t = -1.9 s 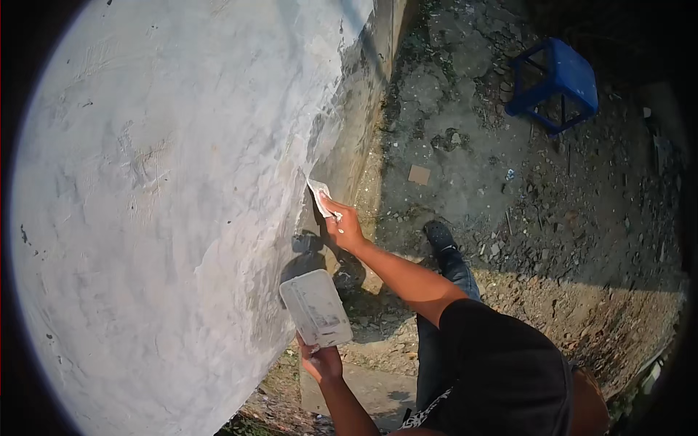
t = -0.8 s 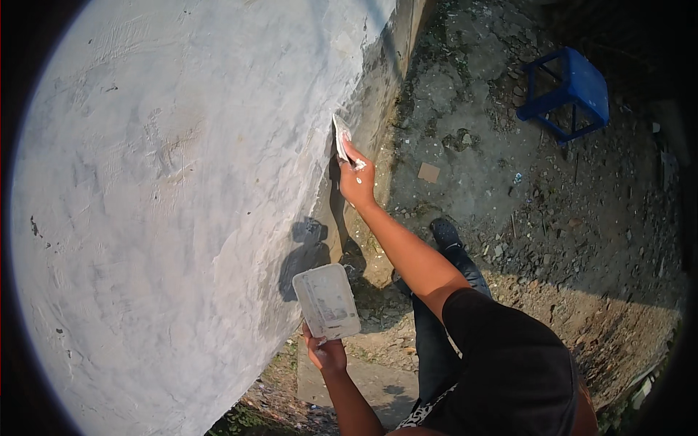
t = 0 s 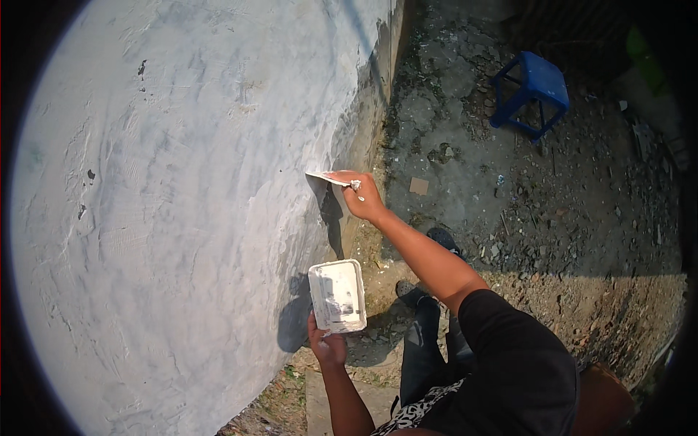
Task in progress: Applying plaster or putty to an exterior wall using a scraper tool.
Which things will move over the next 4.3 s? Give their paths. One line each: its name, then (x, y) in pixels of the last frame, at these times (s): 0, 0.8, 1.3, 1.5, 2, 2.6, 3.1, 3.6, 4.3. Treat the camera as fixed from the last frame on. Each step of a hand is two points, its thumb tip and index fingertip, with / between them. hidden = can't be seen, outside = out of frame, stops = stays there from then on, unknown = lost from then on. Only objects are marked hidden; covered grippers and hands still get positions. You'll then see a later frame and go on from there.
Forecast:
white plastic putty tub: (337, 296) (336, 281) (335, 277) (337, 274) (340, 291) (341, 321) (366, 308) (335, 305) (334, 346)
flat putty scraper: (326, 179) (365, 135) (342, 186) (370, 133) (345, 202) (336, 218) (372, 143) (356, 236) (448, 234)
left hand: (324, 329)/(315, 307) (330, 316)/(316, 296) (334, 312)/(317, 296) (332, 309)/(317, 293) (336, 324)/(323, 309) (342, 356)/(327, 340) (360, 342)/(347, 326) (328, 340)/(317, 324) (328, 392)/(299, 360)
right hand: (350, 190)/(330, 175) (370, 153)/(362, 142) (359, 190)/(342, 182) (372, 145)/(364, 133) (354, 209)/(343, 203) (343, 231)/(336, 217) (372, 149)/(371, 140) (367, 248)/(356, 238) (485, 249)/(484, 212)

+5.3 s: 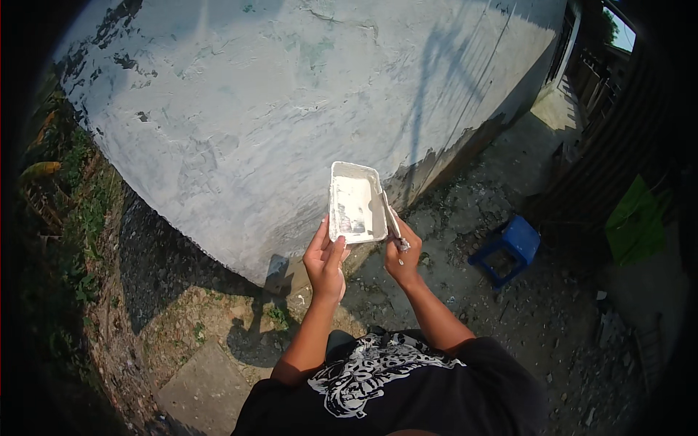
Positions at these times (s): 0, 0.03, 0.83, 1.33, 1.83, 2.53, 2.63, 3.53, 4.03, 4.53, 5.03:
white plastic putty tub: (357, 204) (358, 204) (365, 214) (366, 215) (371, 217) (368, 222) (370, 222) (308, 243) (324, 252) (306, 258) (309, 261)
flat putty scraper: (393, 220) (394, 221) (415, 211) (428, 205) (439, 194) (431, 196) (435, 197) (375, 234) (370, 224) (339, 227) (343, 220)
left hand: (341, 239)/(328, 217) (342, 239)/(329, 217) (327, 233)/(337, 225) (336, 236)/(333, 219) (354, 240)/(344, 220) (350, 233)/(342, 222) (351, 232)/(343, 221) (279, 257)/(278, 255) (299, 261)/(300, 257) (283, 263)/(284, 259) (285, 264)/(286, 258)
right hand: (394, 233)/(393, 213) (396, 233)/(394, 212) (421, 212)/(425, 200) (432, 203)/(440, 181) (400, 199)/(392, 187) (392, 213)/(388, 205) (393, 216)/(391, 207) (382, 228)/(378, 223) (371, 228)/(373, 230) (336, 234)/(339, 225) (346, 227)/(347, 217)

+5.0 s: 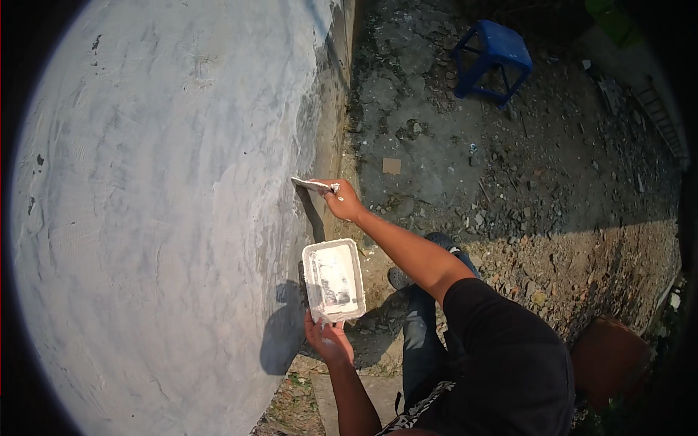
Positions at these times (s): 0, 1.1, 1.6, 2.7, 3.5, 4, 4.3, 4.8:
white plastic putty tub: (334, 281) (326, 292) (324, 303) (334, 324) (321, 328) (329, 305) (399, 292) (476, 309)
flat putty scraper: (313, 185) (313, 182) (301, 203) (320, 166) (303, 232) (383, 203) (484, 178) (545, 129)
left hand: (319, 321)/(309, 306) (319, 330)/(309, 317) (317, 342)/(308, 327) (336, 361)/(322, 350) (326, 366)/(312, 353) (326, 370)/(306, 350) (373, 374)/(344, 345) (431, 391)/(394, 362)
right hand: (327, 189)/(314, 177) (321, 191)/(312, 177) (314, 219)/(300, 203) (321, 180)/(315, 166) (312, 238)/(302, 225) (408, 197)/(391, 187) (511, 194)/(490, 169) (563, 133)/(560, 111)

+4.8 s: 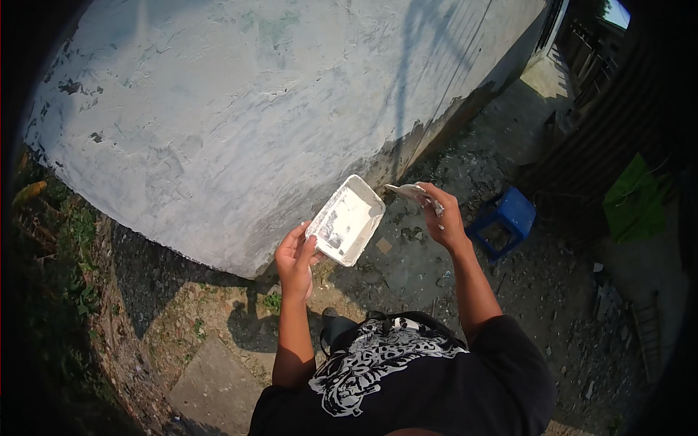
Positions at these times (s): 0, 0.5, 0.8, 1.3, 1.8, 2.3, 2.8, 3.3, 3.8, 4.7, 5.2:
white plastic putty tub: (346, 220) (352, 227) (348, 226) (336, 229) (322, 231) (306, 237) (281, 264) (295, 257) (290, 259) (284, 261) (274, 267)
flat putty scraper: (410, 193) (427, 184) (422, 193) (358, 218) (375, 233) (387, 239) (340, 245) (341, 223) (323, 222) (338, 200) (321, 208)
left hand: (311, 236)/(309, 222) (322, 231)/(316, 220) (329, 228)/(321, 216) (317, 234)/(309, 222) (289, 240)/(287, 230) (271, 248)/(274, 240) (249, 266)/(257, 259) (267, 263)/(272, 257) (267, 266)/(269, 261) (259, 269)/(267, 262) (249, 278)/(256, 269)
right hand: (425, 204)/(418, 187) (393, 203)/(381, 195) (378, 208)/(374, 203) (368, 218)/(359, 209) (380, 221)/(373, 213) (396, 231)/(392, 223) (351, 240)/(348, 238) (342, 226)/(342, 223) (325, 232)/(323, 220) (334, 208)/(338, 201) (315, 219)/(321, 206)

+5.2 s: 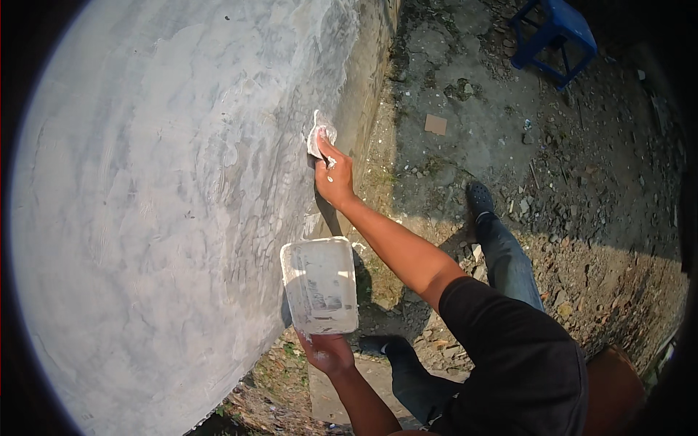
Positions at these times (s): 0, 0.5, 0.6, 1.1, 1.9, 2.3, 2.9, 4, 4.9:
white plastic putty tub: (320, 286) (314, 293) (310, 300) (310, 299) (307, 303) (296, 308) (295, 300) (285, 308) (282, 291)
flat putty scraper: (321, 136) (349, 112) (335, 104) (335, 132) (299, 133) (317, 127) (301, 141) (326, 116) (293, 160)
left hand: (299, 335)/(297, 309) (290, 344)/(289, 317) (288, 349)/(288, 323) (291, 349)/(290, 324) (288, 351)/(286, 327) (281, 356)/(281, 332) (278, 351)/(278, 327) (258, 361)/(253, 332) (259, 344)/(254, 317)
right hand: (324, 161)/(318, 133) (358, 132)/(351, 115) (341, 125)/(336, 105) (338, 159)/(328, 135) (303, 155)/(301, 129) (322, 158)/(318, 137) (308, 169)/(300, 142) (328, 144)/(326, 122) (314, 178)/(302, 153)

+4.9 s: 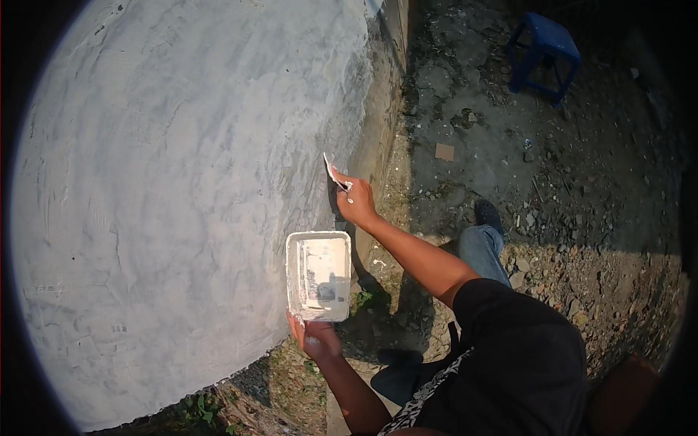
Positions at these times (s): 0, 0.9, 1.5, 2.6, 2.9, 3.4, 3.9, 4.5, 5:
white plastic putty tub: (318, 276) (320, 280) (335, 259) (408, 55) outside outside (304, 10) (268, 2) (179, 47)
flat putty scraper: (333, 172) (341, 184) (373, 175) hidden hidden outside hidden outside outside
left hand: (294, 319)/(291, 299) (295, 321)/(293, 301) (302, 305)/(299, 287) (249, 331)/(228, 233) (326, 273)/(248, 139) (151, 238)/(190, 116) (224, 150)/(191, 123) (176, 127)/(161, 104) (76, 205)/(78, 168)
right hand: (349, 186)/(339, 167) (352, 197)/(342, 177) (386, 178)/(376, 170) unknown

